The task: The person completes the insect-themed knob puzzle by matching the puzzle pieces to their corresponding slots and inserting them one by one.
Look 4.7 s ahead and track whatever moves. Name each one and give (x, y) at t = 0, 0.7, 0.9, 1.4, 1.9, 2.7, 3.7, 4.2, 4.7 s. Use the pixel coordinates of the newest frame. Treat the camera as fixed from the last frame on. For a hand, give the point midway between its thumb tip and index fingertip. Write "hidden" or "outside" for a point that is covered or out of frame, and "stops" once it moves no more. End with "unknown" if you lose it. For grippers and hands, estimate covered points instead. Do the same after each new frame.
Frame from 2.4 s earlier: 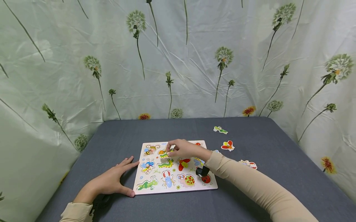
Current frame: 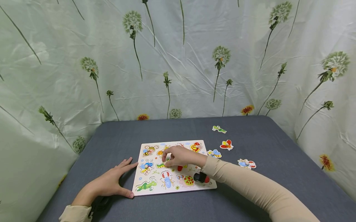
right hand: (162, 165) (175, 151) (182, 147) (203, 140) (222, 141) (225, 145) stops

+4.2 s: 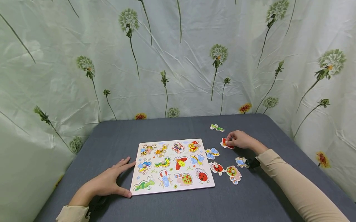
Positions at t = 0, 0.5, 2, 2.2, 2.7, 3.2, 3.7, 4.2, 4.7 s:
red-winged firefly puzzle piece: (227, 144) (227, 144) (220, 142) (218, 142) (210, 145) (204, 147) (197, 151) (189, 155) (182, 159)
right hand: (226, 144) (225, 144) (221, 143) (218, 143) (211, 145) (203, 147) (196, 150) (188, 154) (181, 158)

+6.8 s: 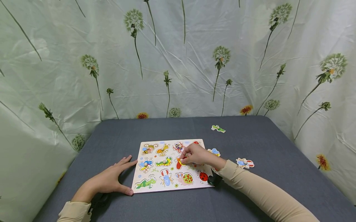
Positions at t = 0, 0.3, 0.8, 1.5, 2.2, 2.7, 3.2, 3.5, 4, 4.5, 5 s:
right hand: (179, 163) (179, 163) (191, 152) (206, 149) (210, 154) (210, 154) (212, 152) stops

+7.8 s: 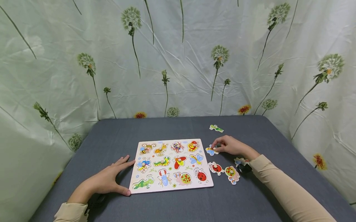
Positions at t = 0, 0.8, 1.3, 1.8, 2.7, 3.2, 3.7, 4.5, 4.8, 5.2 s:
blue-winged dragonfly puzzle piece: (211, 150) (209, 150) (205, 153) (201, 155) (196, 158) stops
right hand: (212, 150) (210, 151) (206, 153) (202, 156) (197, 159) stops

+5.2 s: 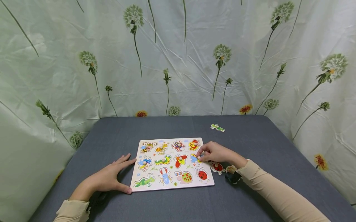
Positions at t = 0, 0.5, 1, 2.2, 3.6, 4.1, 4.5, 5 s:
green grasshopper puzzle piece: (217, 127) (217, 127) (217, 127) (215, 127) (218, 130) (218, 130) (217, 132) (211, 133)
right hand: (197, 160) (205, 147) (212, 134) (217, 127) (219, 131) (218, 130) (218, 131) (212, 133)

